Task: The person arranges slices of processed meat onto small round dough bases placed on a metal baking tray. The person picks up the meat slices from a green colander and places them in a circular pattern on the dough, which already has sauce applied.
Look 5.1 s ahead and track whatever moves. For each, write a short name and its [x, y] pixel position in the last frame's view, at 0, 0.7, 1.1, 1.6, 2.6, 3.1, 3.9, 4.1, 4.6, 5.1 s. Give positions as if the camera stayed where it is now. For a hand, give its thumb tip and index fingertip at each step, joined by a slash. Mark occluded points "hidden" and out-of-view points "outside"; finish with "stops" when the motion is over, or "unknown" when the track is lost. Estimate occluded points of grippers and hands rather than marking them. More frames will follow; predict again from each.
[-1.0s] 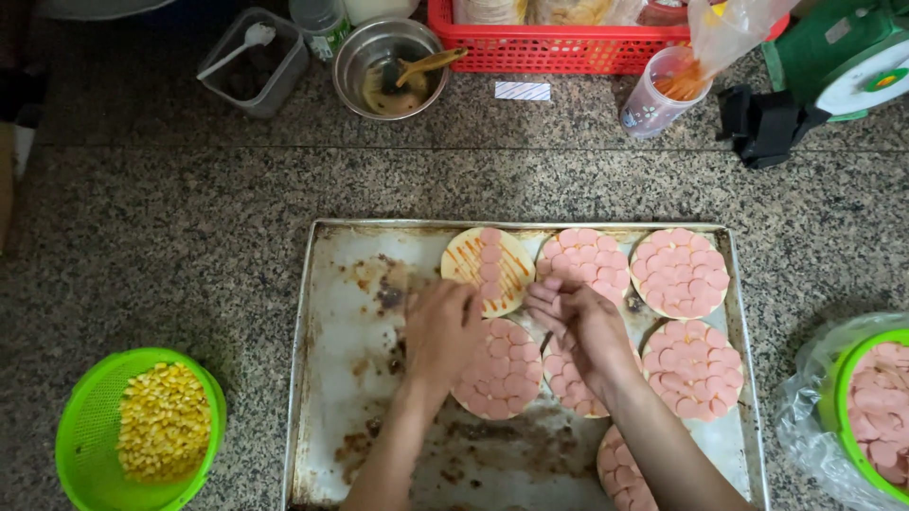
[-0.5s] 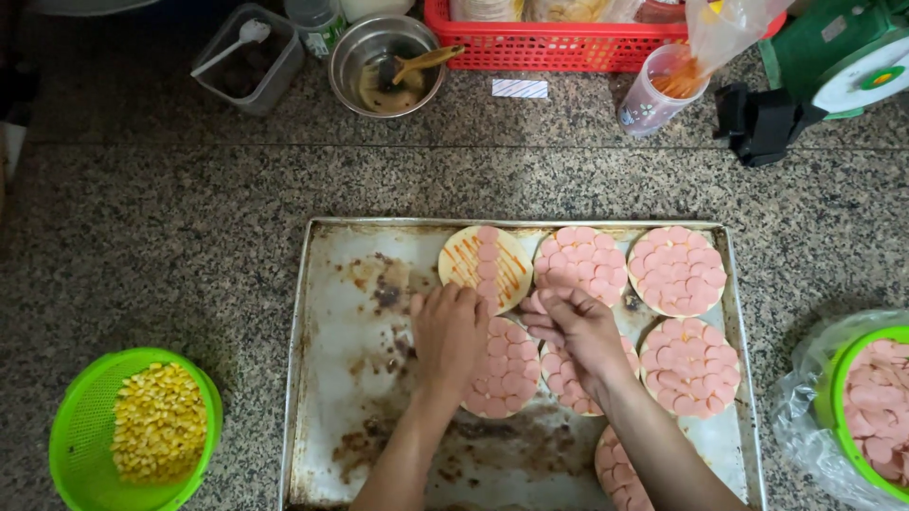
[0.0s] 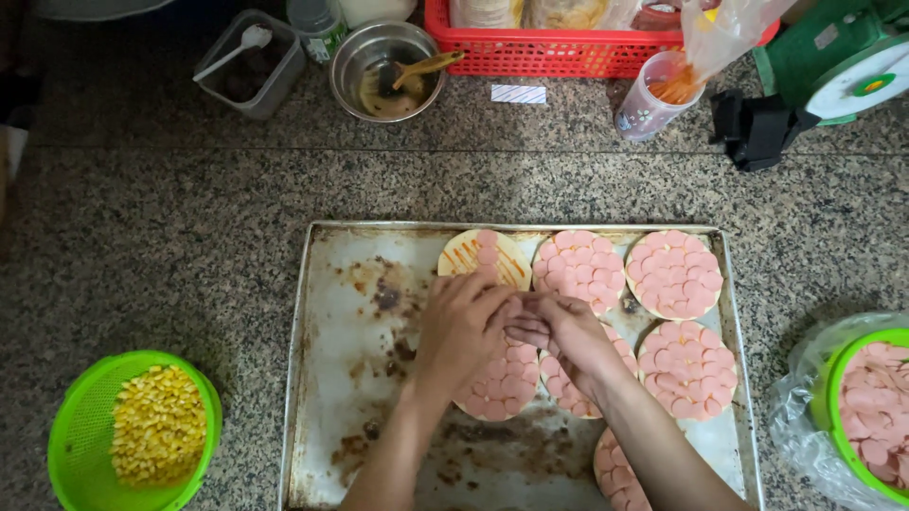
handful of pink meat slices: [531, 308] [532, 285] [527, 277] [519, 279] [515, 286] [514, 285] [509, 285] stops
round pink meat slice: hidden [531, 283] [529, 275] [518, 278] [473, 259] [451, 249] stops
left hand: [510, 305]/[512, 294] [457, 266]/[453, 270] [469, 241]/[462, 242] [463, 237]/[452, 240] [498, 289]/[498, 282] [451, 251]/[445, 252] [439, 253]/[432, 258] [437, 250]/[430, 258] [450, 254]/[434, 259] [480, 264]/[470, 267]
right hand: [522, 300]/[512, 300] [528, 276]/[524, 276] [528, 276]/[528, 265] [522, 274]/[518, 272] [507, 278]/[500, 276] [516, 273]/[512, 275] [513, 273]/[506, 277] [509, 275]/[500, 278] stops

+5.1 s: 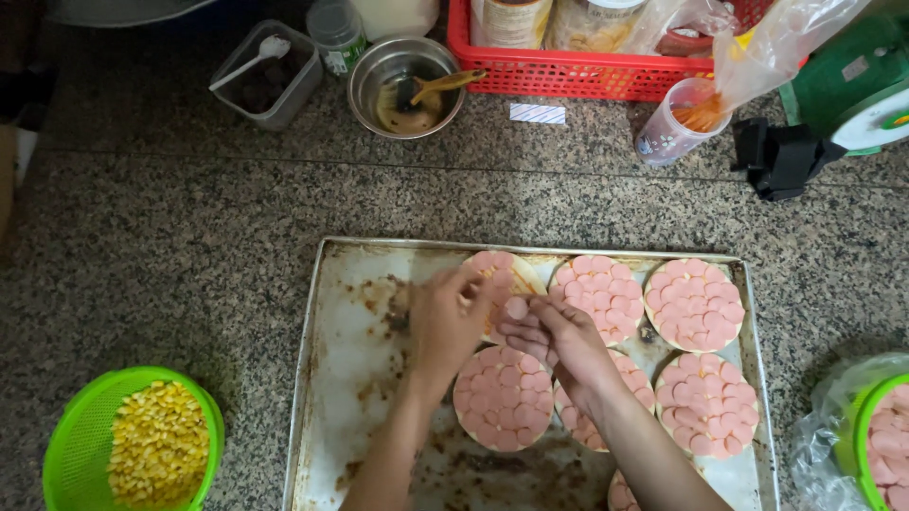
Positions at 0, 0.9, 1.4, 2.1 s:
round pink meat slice: [516, 307] [463, 285] stops
left hand: [499, 288]/[488, 291] [457, 288]/[455, 291] [458, 287]/[452, 292] [454, 304]/[445, 313]

